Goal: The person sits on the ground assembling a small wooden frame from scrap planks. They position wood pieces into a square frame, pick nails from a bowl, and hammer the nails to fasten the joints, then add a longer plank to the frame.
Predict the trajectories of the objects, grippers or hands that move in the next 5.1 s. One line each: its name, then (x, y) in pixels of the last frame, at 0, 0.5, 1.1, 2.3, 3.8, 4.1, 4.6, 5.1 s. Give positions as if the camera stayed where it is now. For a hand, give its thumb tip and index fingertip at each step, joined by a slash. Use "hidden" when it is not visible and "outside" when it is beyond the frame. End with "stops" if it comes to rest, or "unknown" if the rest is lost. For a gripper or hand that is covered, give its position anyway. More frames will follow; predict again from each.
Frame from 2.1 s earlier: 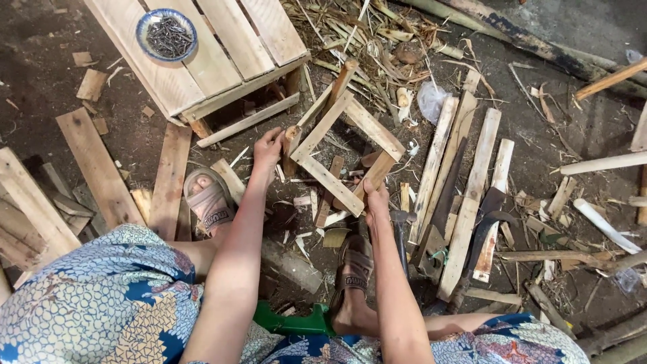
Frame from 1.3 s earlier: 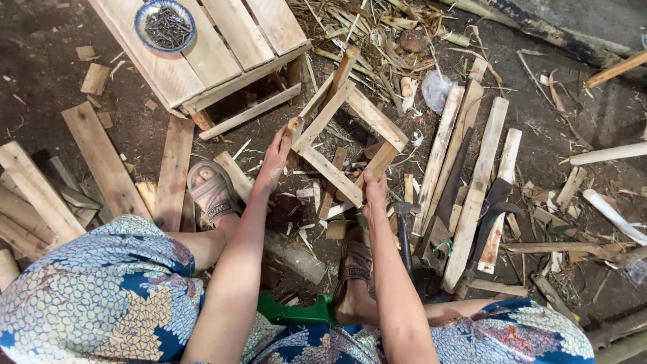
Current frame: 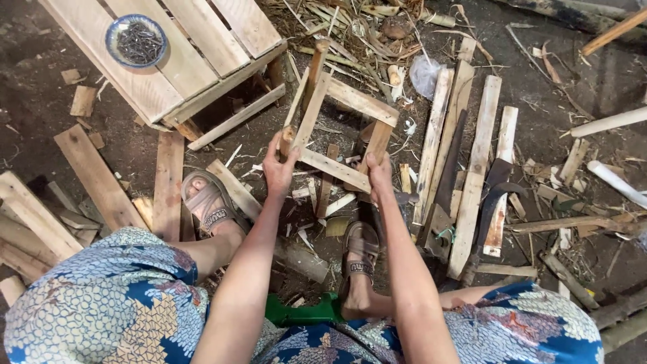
left hand: (300, 148)/(282, 133) (300, 147)/(281, 132) (298, 140)/(279, 123) (296, 140)/(275, 133) (309, 113)/(284, 88) (307, 104)/(287, 89) (295, 96)/(279, 86) (295, 110)/(294, 114)
right hand: (369, 152)/(374, 151) (363, 131)/(388, 115) (322, 87)/(333, 72) (389, 161)/(390, 159) (376, 152)/(395, 135) (377, 157)/(395, 139) stops

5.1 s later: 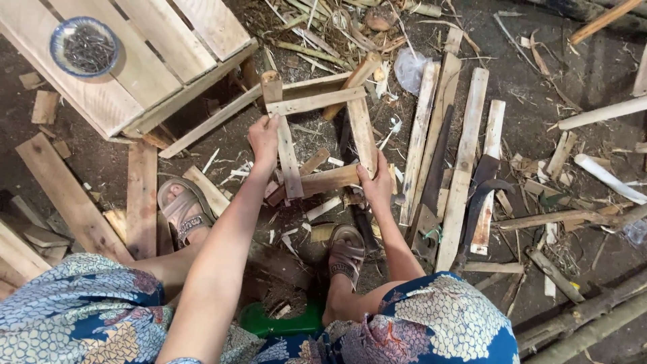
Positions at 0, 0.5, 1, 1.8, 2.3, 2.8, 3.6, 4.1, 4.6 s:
left hand: (274, 117)/(274, 121) (278, 111)/(263, 97) (272, 109)/(267, 111) (282, 166)/(286, 165) (282, 167)/(283, 167) (273, 170)/(284, 171) (252, 202)/(273, 197) (252, 195)/(270, 193) (252, 147)/(249, 146)
right hand: (356, 164)/(377, 148) (355, 163)/(376, 147) (352, 180)/(367, 156) (354, 182)/(371, 163) (364, 173)/(375, 153) (405, 209)/(409, 201) (595, 144)/(577, 119) (519, 104)/(521, 82) (408, 120)/(412, 121)

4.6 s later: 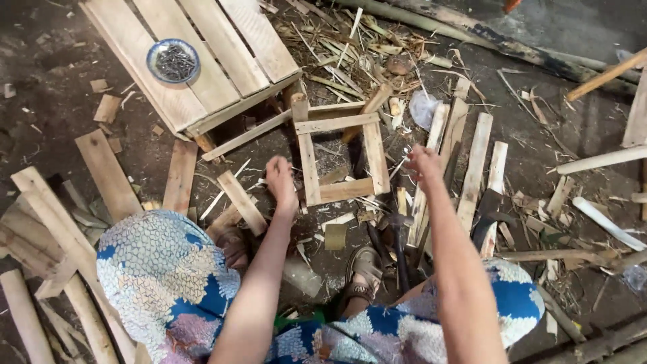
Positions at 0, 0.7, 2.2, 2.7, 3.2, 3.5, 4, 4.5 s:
small wooden frame: (341, 152) (340, 148) (359, 152) (353, 149) (352, 147) (345, 130) (352, 138) (357, 148)
left hand: (283, 157)/(279, 157) (309, 120)/(286, 113) (325, 118)/(304, 112) (331, 104)/(322, 102) (331, 102)/(319, 96) (323, 102)/(301, 93) (321, 130)/(311, 122) (324, 127)/(313, 113)
right hand: (415, 146)/(418, 147) (383, 131)/(380, 132) (385, 146)/(390, 129) (380, 133)/(380, 125) (382, 127)/(384, 125) (389, 117)/(391, 113) (381, 148)/(401, 138) (389, 162)/(398, 153)

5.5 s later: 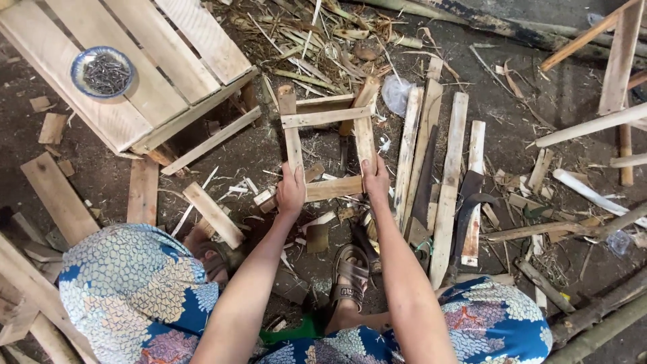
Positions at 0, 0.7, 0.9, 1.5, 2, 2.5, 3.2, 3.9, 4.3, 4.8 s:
left hand: (300, 168)/(294, 166) (305, 168)/(298, 168) (305, 167)/(298, 167) (305, 167)/(299, 167) (305, 167)/(299, 166) (305, 167)/(299, 167) (305, 167)/(299, 167) (298, 176)/(292, 175) (285, 200)/(285, 194) (292, 201)/(287, 190)
right hand: (363, 158)/(372, 152) (363, 159)/(371, 153) (362, 158)/(371, 153) (363, 158)/(372, 152) (363, 159)/(371, 153) (362, 158)/(370, 153) (364, 159)/(372, 153) (362, 156)/(371, 151) (404, 181)/(395, 181) (360, 215)/(357, 213)

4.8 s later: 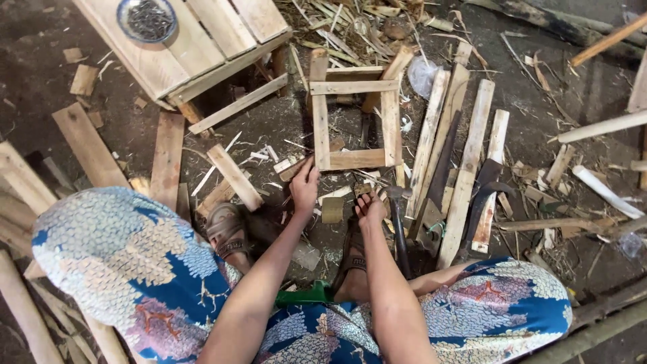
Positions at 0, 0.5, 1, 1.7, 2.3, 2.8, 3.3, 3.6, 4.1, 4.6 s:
short wooden slat: (235, 177) (236, 171) (305, 125) (312, 122) (255, 145) (242, 147) stops
hand saw: (440, 177) (440, 177) (440, 177) (440, 177) (440, 177) (439, 179) (454, 178) (453, 181) (452, 190) (452, 190)
long wooden plank: (445, 125) (445, 125) (445, 125) (445, 125) (445, 125) (445, 125) (445, 125) (445, 125) (465, 130) (456, 126)
left hand: (315, 168)/(311, 158) (264, 191)/(237, 176) (315, 154)/(301, 133) (319, 152)/(306, 129) (275, 161)/(253, 144) (271, 155)/(257, 150) (284, 160)/(278, 157) (282, 163)/(280, 160) stops
right hand: (376, 194)/(372, 193) (359, 200)/(356, 196) (364, 198)/(361, 195) (360, 197)/(356, 194) (366, 201)/(362, 197) (413, 215)/(434, 213) (453, 219)/(459, 219) (456, 204)/(471, 204) (433, 204)/(438, 207) (434, 175)/(425, 183)

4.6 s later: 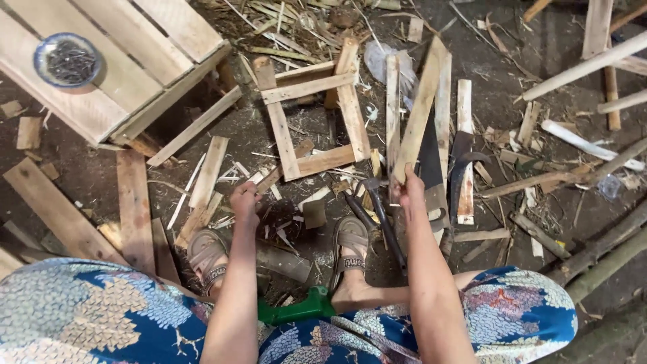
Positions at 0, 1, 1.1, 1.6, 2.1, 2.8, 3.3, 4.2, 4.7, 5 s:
long wooden plank: (419, 111) (270, 130) (258, 130) (253, 148) (270, 190) (276, 198) (281, 202) (269, 199) (272, 194) (272, 194)
left hand: (254, 187)/(251, 184) (267, 139)/(264, 111) (271, 141)/(255, 125) (272, 170)/(254, 155) (283, 189)/(265, 177) (287, 195)/(277, 186) (290, 199)/(280, 188) (279, 193)/(266, 186) (300, 148)/(269, 128) (298, 143)/(275, 120)
right hand: (408, 164)/(401, 173) (306, 236)/(297, 231) (302, 240)/(296, 235) (300, 191)/(293, 186) (322, 185)/(315, 187) (322, 180)/(316, 183) (322, 180)/(313, 181) (362, 164)/(368, 169) (343, 140)/(362, 127) (347, 134)/(364, 122)

